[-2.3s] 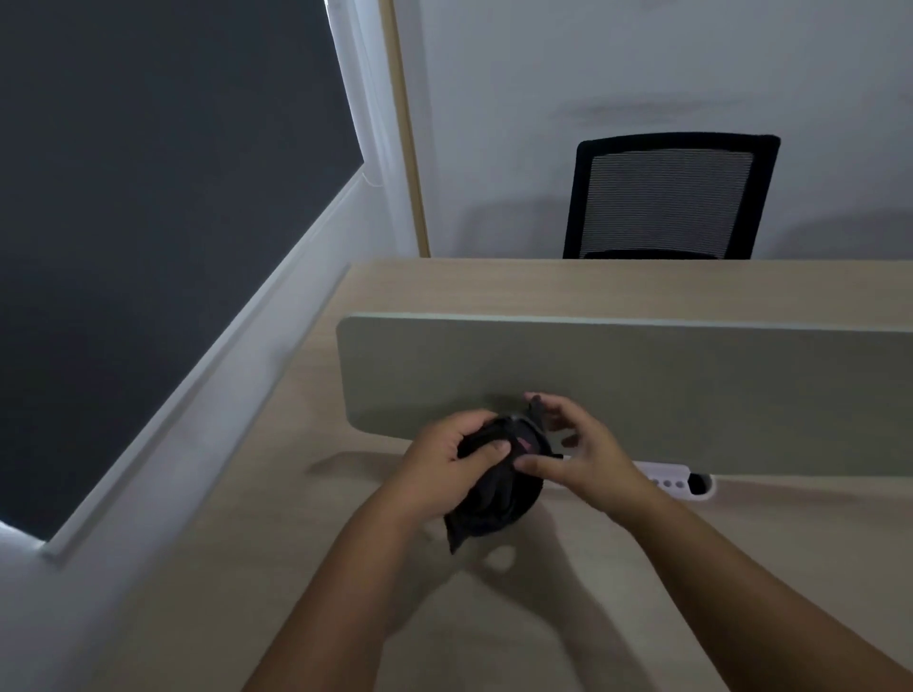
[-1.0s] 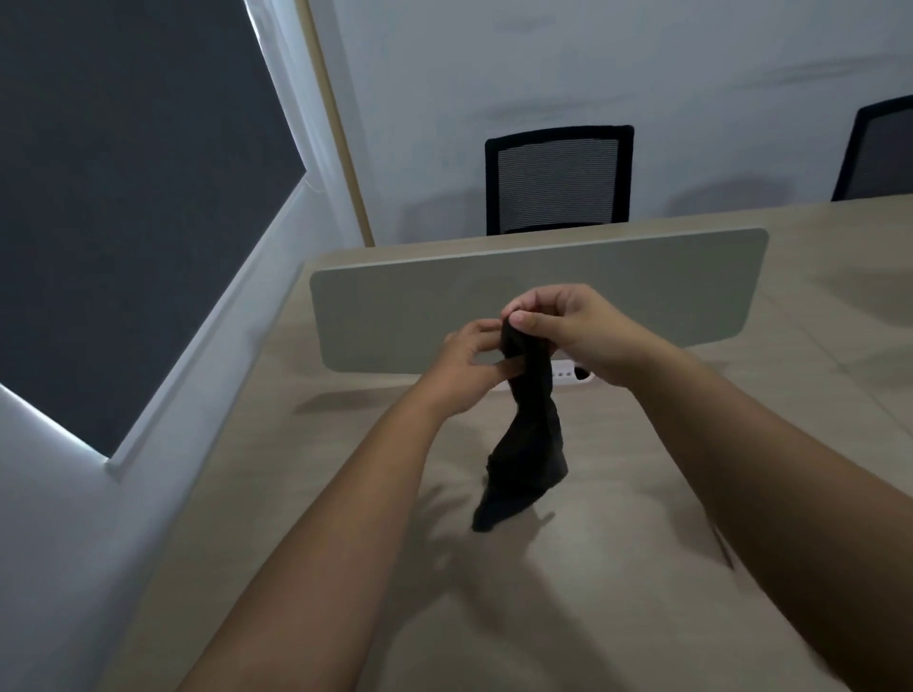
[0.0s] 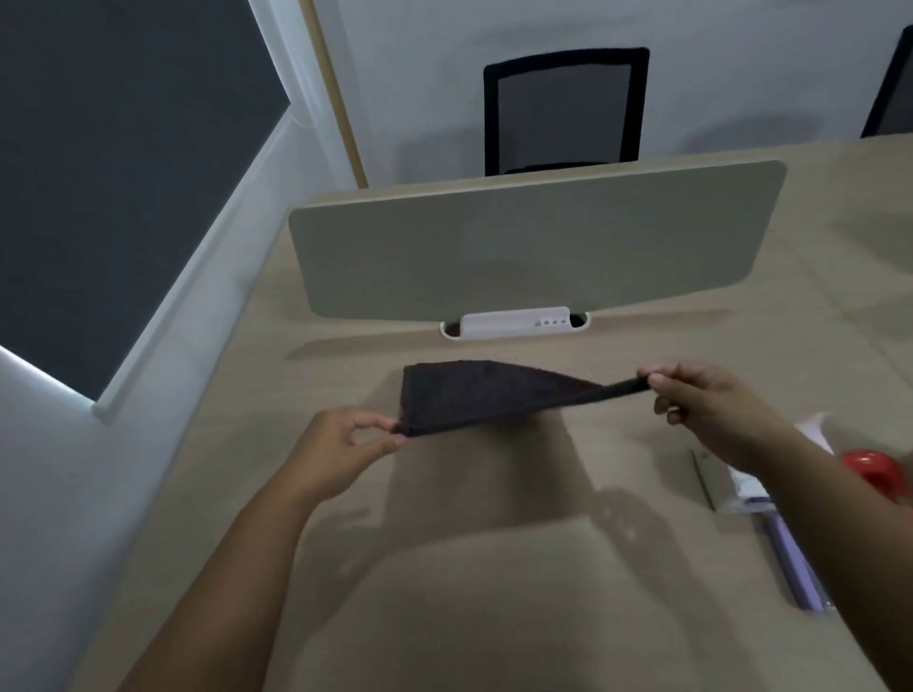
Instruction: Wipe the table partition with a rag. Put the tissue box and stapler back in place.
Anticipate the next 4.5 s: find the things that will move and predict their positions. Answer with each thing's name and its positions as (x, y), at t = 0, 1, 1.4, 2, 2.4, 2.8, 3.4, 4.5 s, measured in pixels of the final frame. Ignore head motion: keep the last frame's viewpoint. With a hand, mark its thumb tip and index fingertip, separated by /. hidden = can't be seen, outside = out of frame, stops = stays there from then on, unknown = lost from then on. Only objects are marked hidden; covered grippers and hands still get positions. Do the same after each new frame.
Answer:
dark gray rag: (492, 394) (484, 542) (496, 540) (466, 506) (362, 386) (327, 549) (319, 637) (307, 607)
left hand: (408, 443)/(401, 438) (411, 519)/(406, 489) (478, 491)/(471, 476) (438, 444)/(435, 448) (297, 380)/(288, 385) (256, 588)/(250, 608) outside (657, 511)/(651, 481)
right hand: (645, 380)/(638, 381) (560, 494)/(565, 490) (500, 603)/(501, 632) (512, 518)/(519, 531) (407, 383)/(413, 391) (359, 612)/(365, 612) (385, 689)/(400, 686) (746, 504)/(717, 515)

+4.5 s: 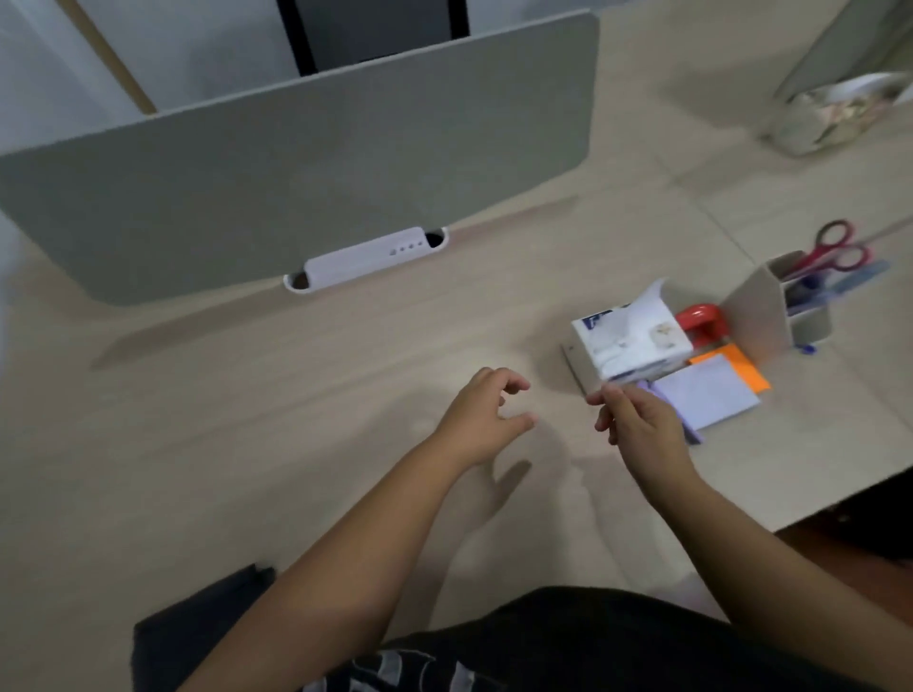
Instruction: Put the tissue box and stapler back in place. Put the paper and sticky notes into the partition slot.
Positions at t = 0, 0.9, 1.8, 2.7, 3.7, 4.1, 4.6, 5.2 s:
white tissue pack: (628, 344) (555, 357) (256, 348) (245, 309) (236, 312) stops
purple stapler: (676, 417) (638, 418) (183, 148) (104, 140) stops
white paper pad: (706, 392) (706, 392) (706, 392) (706, 392) (706, 392) (687, 397) (685, 412) (505, 373)
orange sticky notes: (740, 365) (740, 365) (740, 365) (740, 365) (740, 365) (740, 365) (719, 370) (624, 387)
left hand: (536, 417)/(528, 388) (541, 398)/(521, 324) (234, 384)/(206, 337) (220, 337)/(197, 291) (581, 406)/(578, 364) (702, 402)/(675, 365) (713, 415)/(686, 382) (499, 361)/(506, 345)
right hand: (608, 387)/(587, 405) (619, 403)/(632, 393) (176, 153)/(176, 118) (88, 144)/(86, 94) (659, 402)/(646, 388) (773, 399)/(772, 386) (750, 390)/(758, 380) (624, 400)/(641, 384)

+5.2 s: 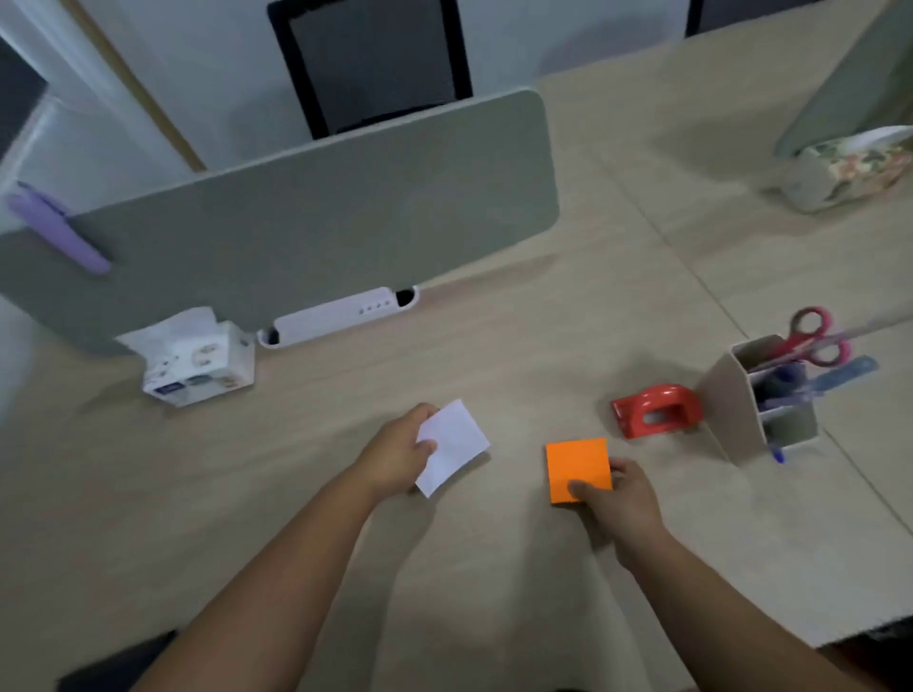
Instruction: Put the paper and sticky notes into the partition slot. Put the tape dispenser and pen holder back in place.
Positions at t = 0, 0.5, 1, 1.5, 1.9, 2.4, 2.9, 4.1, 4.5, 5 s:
white paper pad: (451, 445) (329, 346) (325, 300) stops
orange sticky notes: (578, 469) (429, 368) (430, 324) (432, 311) stops
red tape dispenser: (656, 410) (656, 410) (656, 410) (656, 410) (656, 410) (656, 410) (656, 413) (379, 332) (379, 330) (367, 327)
left hand: (431, 439)/(442, 421) (307, 341)/(325, 327) (305, 295)/(317, 286) (315, 297)/(303, 291) (351, 341)/(343, 336) (546, 453)/(547, 438) (642, 424)/(631, 417) (355, 331)/(354, 320) (360, 331)/(338, 310) (526, 440)/(494, 399)
right hand: (569, 489)/(592, 470) (445, 371)/(449, 373) (447, 320)/(457, 324) (462, 307)/(464, 314) (482, 334)/(484, 329) (619, 422)/(610, 406) (689, 446)/(709, 413) (402, 338)/(387, 318) (397, 325)/(395, 312) (603, 438)/(604, 420)

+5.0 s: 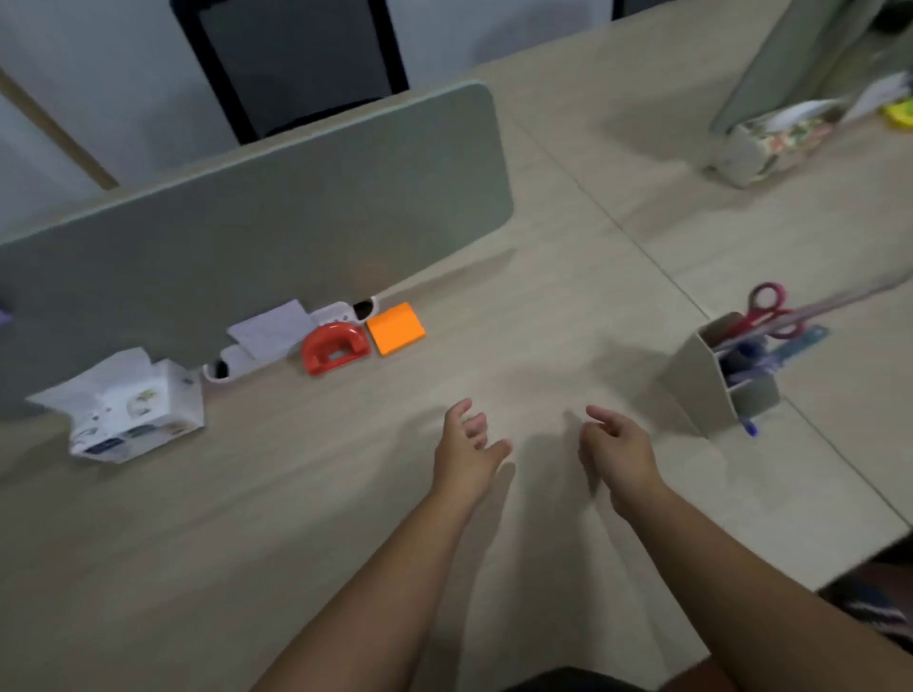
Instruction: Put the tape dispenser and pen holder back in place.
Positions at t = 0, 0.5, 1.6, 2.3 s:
gray pen holder with stationery: (722, 375) (722, 375) (474, 301) (424, 291)
left hand: (513, 447)/(474, 408) (692, 400)/(661, 348) (452, 292)/(444, 266) (400, 273)/(392, 254)
right hand: (587, 434)/(586, 414) (720, 448)/(775, 436) (470, 340)/(500, 320) (411, 327)/(448, 305)

